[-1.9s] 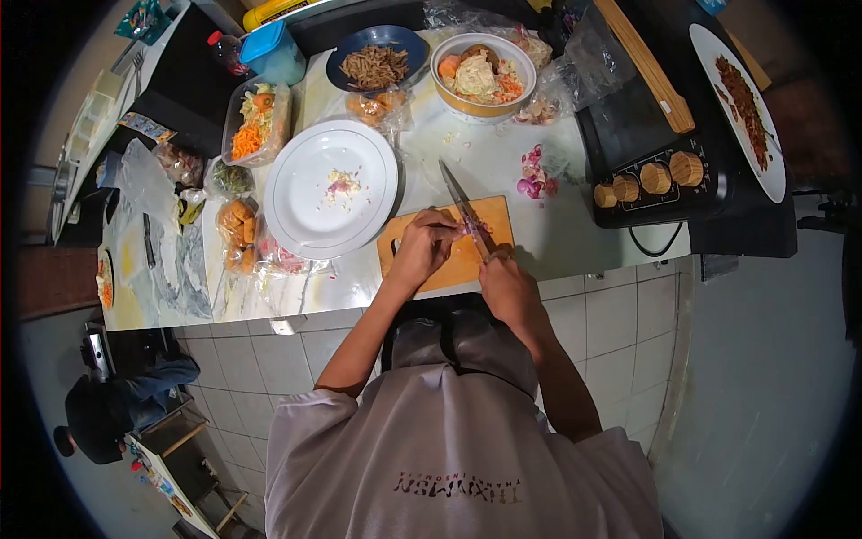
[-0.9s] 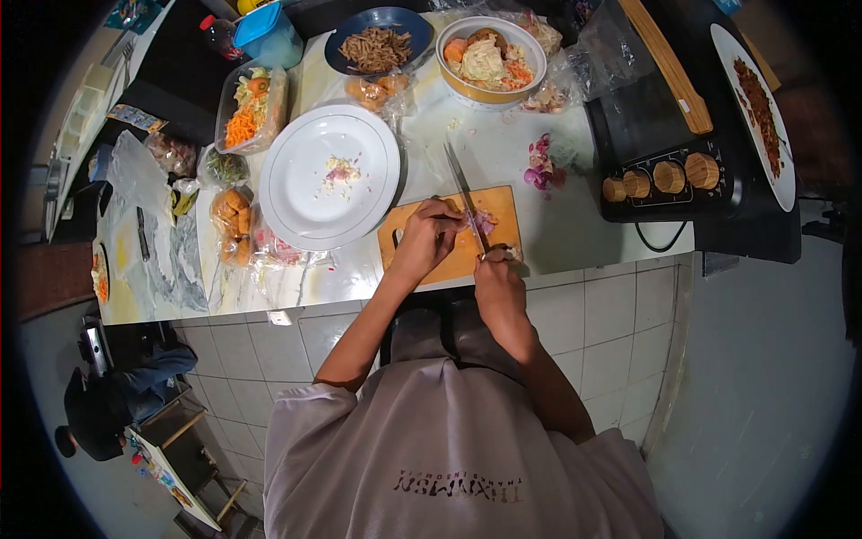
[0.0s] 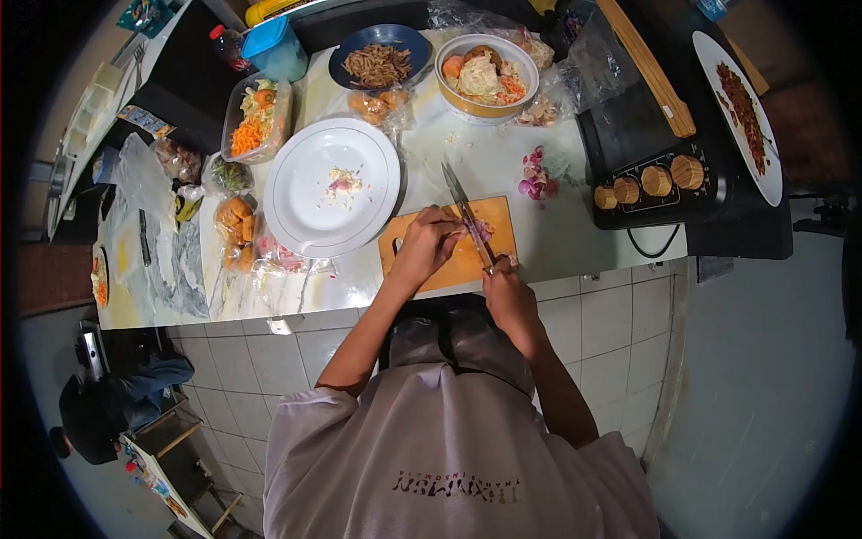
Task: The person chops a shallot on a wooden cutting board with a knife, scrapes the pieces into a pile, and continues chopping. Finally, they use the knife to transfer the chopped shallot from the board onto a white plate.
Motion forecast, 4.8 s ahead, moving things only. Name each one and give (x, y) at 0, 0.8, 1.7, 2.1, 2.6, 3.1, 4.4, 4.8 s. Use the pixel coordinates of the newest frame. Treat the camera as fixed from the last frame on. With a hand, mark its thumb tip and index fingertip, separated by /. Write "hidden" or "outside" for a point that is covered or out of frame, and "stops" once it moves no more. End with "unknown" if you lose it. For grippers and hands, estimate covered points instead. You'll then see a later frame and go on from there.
shallot: (467, 230) (473, 230) (475, 236) (479, 231) stops
right hand: (483, 270)/(499, 271) (490, 270)/(505, 266) (502, 270)/(513, 271) (495, 276)/(507, 271) (491, 271)/(504, 267) (486, 276)/(497, 273) stops

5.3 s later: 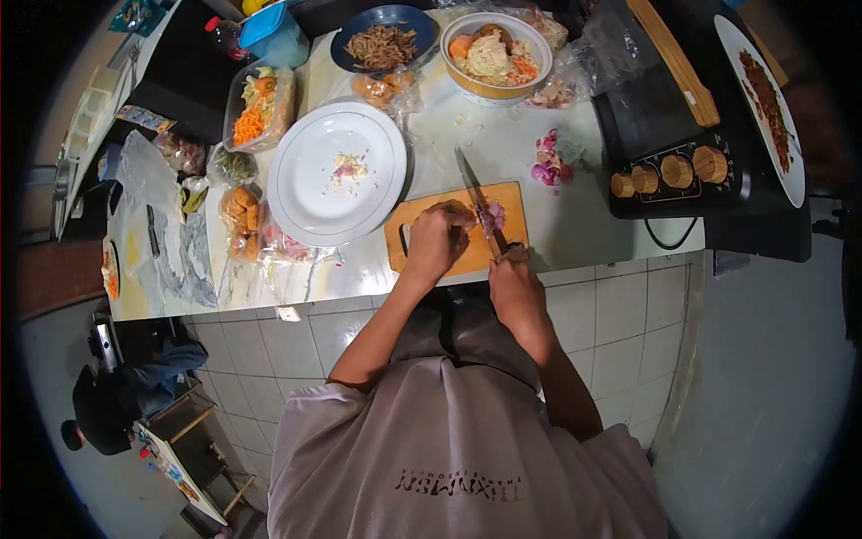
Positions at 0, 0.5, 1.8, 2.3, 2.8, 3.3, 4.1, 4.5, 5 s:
right hand: (490, 261)/(504, 265) (484, 263)/(502, 263) (481, 262)/(497, 268) (489, 261)/(502, 266) (483, 262)/(494, 268) (480, 262)/(496, 268) (495, 262)/(508, 265) (497, 262)/(514, 264) (505, 257)/(521, 254)

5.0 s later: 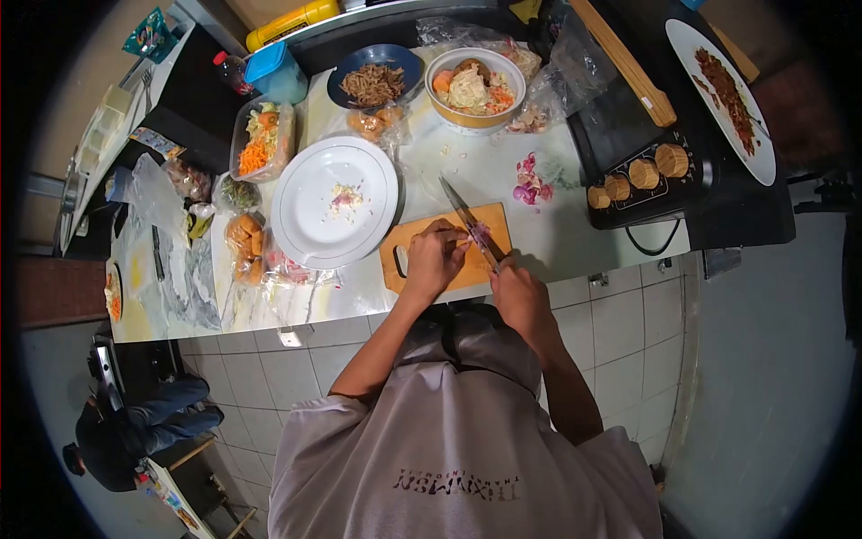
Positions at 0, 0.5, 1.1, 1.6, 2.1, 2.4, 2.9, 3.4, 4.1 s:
kitchen knife: (478, 233) (501, 226) (493, 236) (486, 247) (490, 247) (492, 246) (483, 252) (487, 251) (494, 247)
left hand: (464, 243)/(464, 233) (461, 233)/(466, 218) (457, 226)/(456, 220) (521, 201)/(516, 193) (521, 197)/(515, 195) (520, 201)/(513, 197) stops
right hand: (492, 271)/(507, 269) (516, 272)/(527, 276) (494, 285)/(504, 290) (482, 282)/(492, 286) (491, 275)/(500, 286) (488, 276)/(498, 285) (481, 280)/(492, 291) (489, 278)/(508, 278) (495, 278)/(508, 286)

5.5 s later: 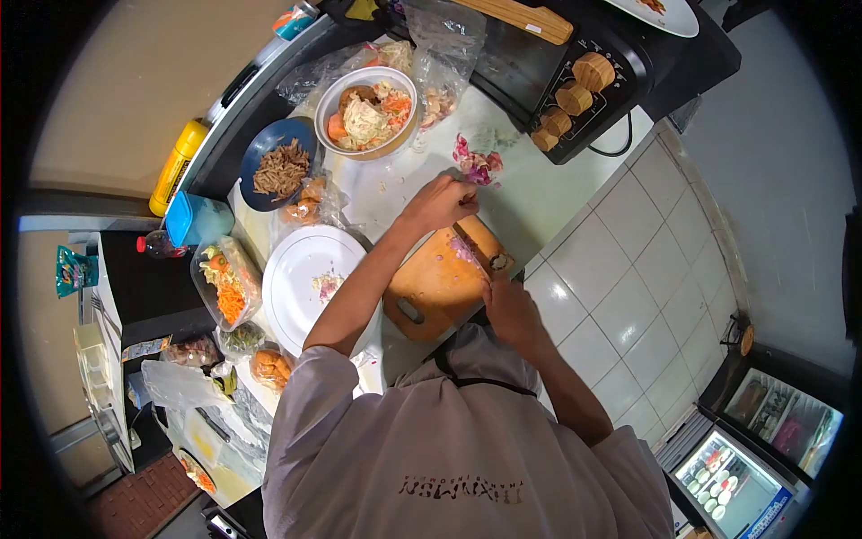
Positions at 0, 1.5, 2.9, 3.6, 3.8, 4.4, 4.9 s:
left hand: (473, 203)/(465, 198) (474, 210)/(466, 207) (474, 210)/(467, 207) (469, 217)/(460, 212) (466, 209)/(455, 206) (457, 203)/(447, 202) (435, 208)/(428, 211)
right hand: (481, 283)/(497, 288) (485, 285)/(500, 288) (477, 290)/(489, 299) (487, 281)/(502, 283) (488, 284)/(503, 283) (489, 267)/(505, 266) (495, 260)/(507, 254)

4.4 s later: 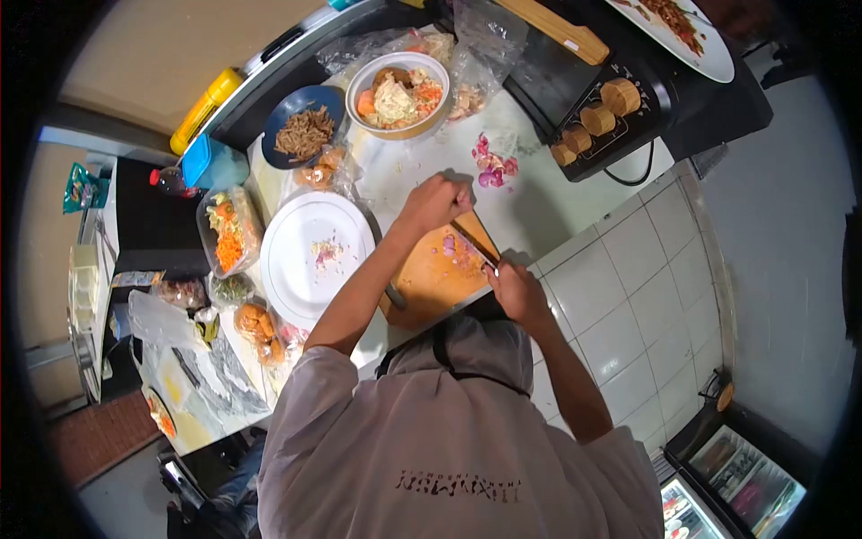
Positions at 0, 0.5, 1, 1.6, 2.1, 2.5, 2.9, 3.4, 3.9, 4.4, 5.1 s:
kitchen knife: (475, 247) (471, 245) (463, 267) (453, 249) (453, 250) (449, 243) (451, 241) (457, 246) stops
left hand: (467, 199)/(458, 196) (445, 198)/(437, 200) (415, 260)/(410, 267) (403, 253)/(407, 268) (402, 258)/(405, 269) (398, 256)/(401, 268) (396, 253)/(400, 264) stops
right hand: (486, 266)/(501, 268) (492, 260)/(505, 257) (476, 245)/(498, 236) (458, 212)/(473, 206) (458, 209)/(474, 204) (449, 199)/(470, 192) (457, 201)/(472, 196) (463, 206)/(482, 202) (468, 210)/(488, 207) (475, 215)/(492, 213) (466, 207)/(484, 205)

